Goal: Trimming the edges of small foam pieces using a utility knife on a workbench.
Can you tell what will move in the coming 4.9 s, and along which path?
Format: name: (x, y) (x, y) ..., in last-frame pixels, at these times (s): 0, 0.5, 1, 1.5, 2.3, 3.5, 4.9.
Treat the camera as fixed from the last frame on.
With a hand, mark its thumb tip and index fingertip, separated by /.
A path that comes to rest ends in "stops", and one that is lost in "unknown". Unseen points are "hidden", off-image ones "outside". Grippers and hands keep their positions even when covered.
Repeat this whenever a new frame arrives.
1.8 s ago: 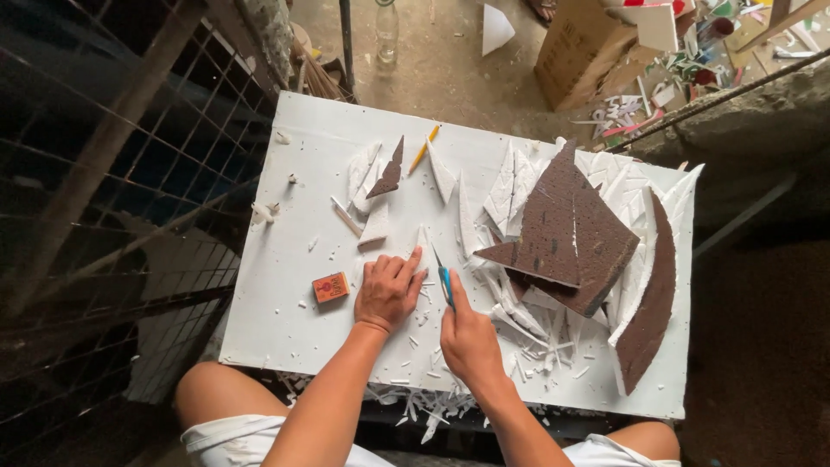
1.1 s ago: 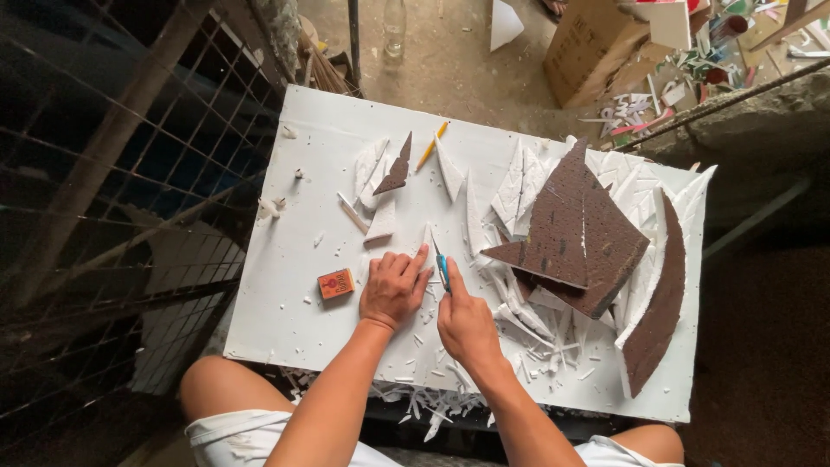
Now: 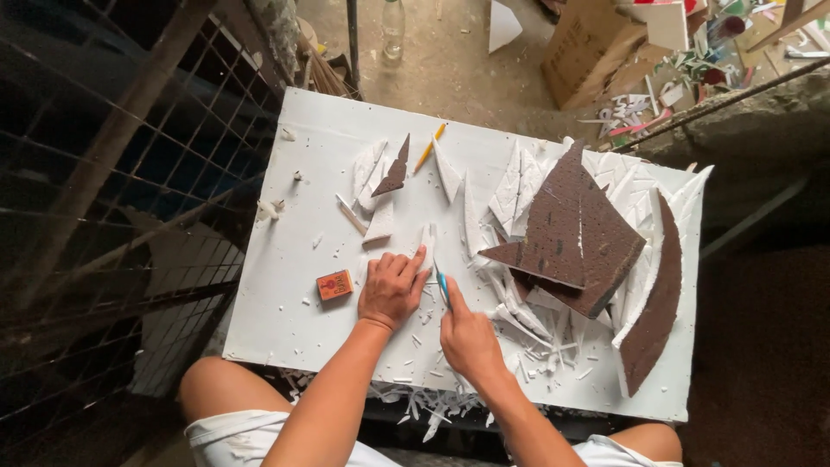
blue utility knife: (442, 285) (463, 221) (477, 284) (455, 244) (468, 279) (464, 284) (464, 253)
small white foam wedge: (427, 249) (423, 248) (420, 247) (434, 251) (430, 246) (441, 285) (439, 250)
small brown-faced foam triangle: (394, 173) (394, 173) (394, 173) (394, 173) (394, 173) (347, 155) (356, 157)
left hand: (426, 271)/(424, 249) (421, 270)/(413, 260) (420, 267)/(409, 267) (433, 263)/(428, 257) (431, 254)/(426, 244) (329, 168)/(334, 170) (452, 261)/(447, 250)
right hand: (446, 315)/(439, 276) (450, 234)/(451, 232) (450, 298)/(460, 293) (430, 268)/(446, 257) (453, 296)/(460, 283) (446, 297)/(454, 290) (441, 268)/(454, 261)

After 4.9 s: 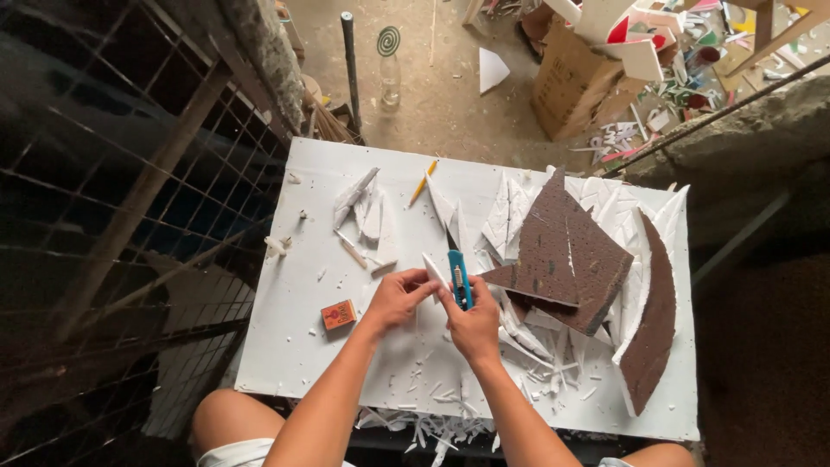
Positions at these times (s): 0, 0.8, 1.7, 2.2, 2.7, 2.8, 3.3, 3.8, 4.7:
blue utility knife: (459, 275) (437, 278) (436, 277) (435, 276) (445, 288) (454, 288) (442, 289) (442, 291) (450, 290)
small white foam wedge: (436, 274) (420, 256) stops
left hand: (449, 284)/(444, 274) (427, 267)/(423, 259) stops
right hand: (438, 290)/(450, 284) (446, 311)/(442, 275) (450, 315)/(444, 276) (448, 312)/(443, 275) (456, 320)/(454, 283) (461, 316)/(463, 276) (447, 310)/(446, 285) (445, 306)/(444, 281) (455, 320)/(453, 281)

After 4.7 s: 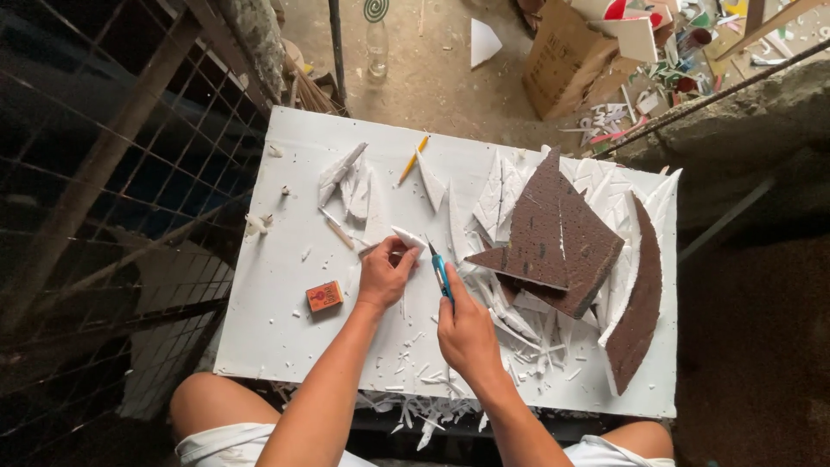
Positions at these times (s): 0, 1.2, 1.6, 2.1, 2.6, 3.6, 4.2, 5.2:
blue utility knife: (441, 274) (428, 265) (443, 275) (437, 277) (435, 275) (465, 289) (442, 277) (438, 279)
right hand: (446, 305)/(444, 264) (438, 303)/(434, 265) (446, 304)/(447, 266) (443, 297)/(440, 274) (441, 290)/(437, 269) (468, 311)/(471, 275) (448, 295)/(443, 268) (443, 297)/(439, 270)

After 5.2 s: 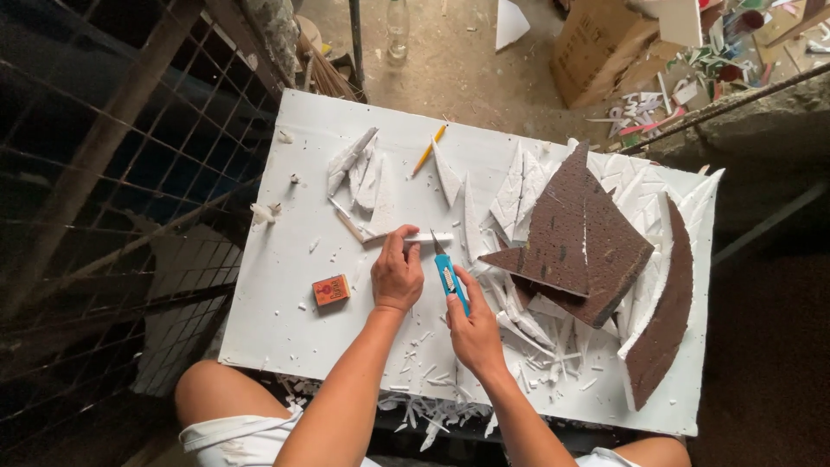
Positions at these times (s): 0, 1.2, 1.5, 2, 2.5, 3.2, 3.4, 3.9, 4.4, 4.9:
blue utility knife: (450, 279) (446, 272) (440, 270) (440, 268) (473, 278) (439, 276) (437, 277) (437, 277) (436, 278) (432, 272)
right hand: (453, 298)/(452, 269) (453, 308)/(451, 264) (449, 308)/(446, 264) (451, 305)/(444, 262) (477, 294)/(480, 266) (443, 297)/(441, 267) (442, 297)/(441, 267) (441, 296)/(439, 268) (441, 299)/(440, 269) (434, 292)/(435, 258)

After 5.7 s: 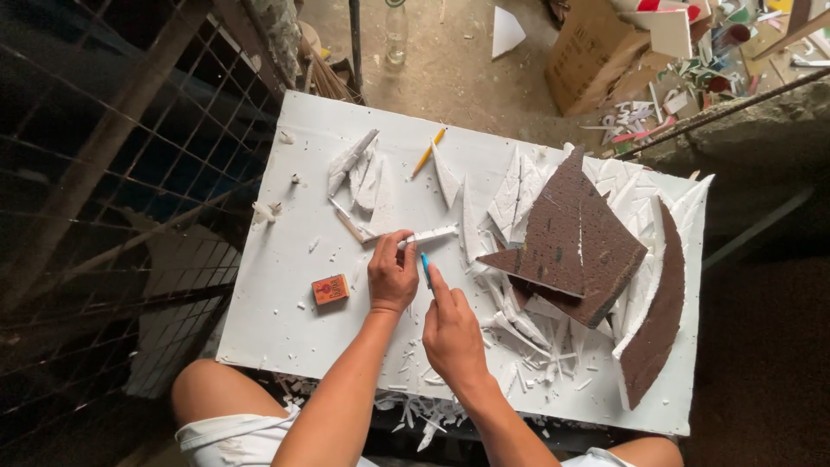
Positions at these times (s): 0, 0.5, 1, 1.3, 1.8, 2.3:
blue utility knife: (425, 266) (427, 267) (423, 263) (423, 260) (441, 274) (473, 260)
right hand: (435, 305)/(431, 264) (438, 310)/(431, 268) (436, 304)/(426, 264) (437, 303)/(427, 262) (445, 301)/(445, 264) (460, 276)/(466, 268)

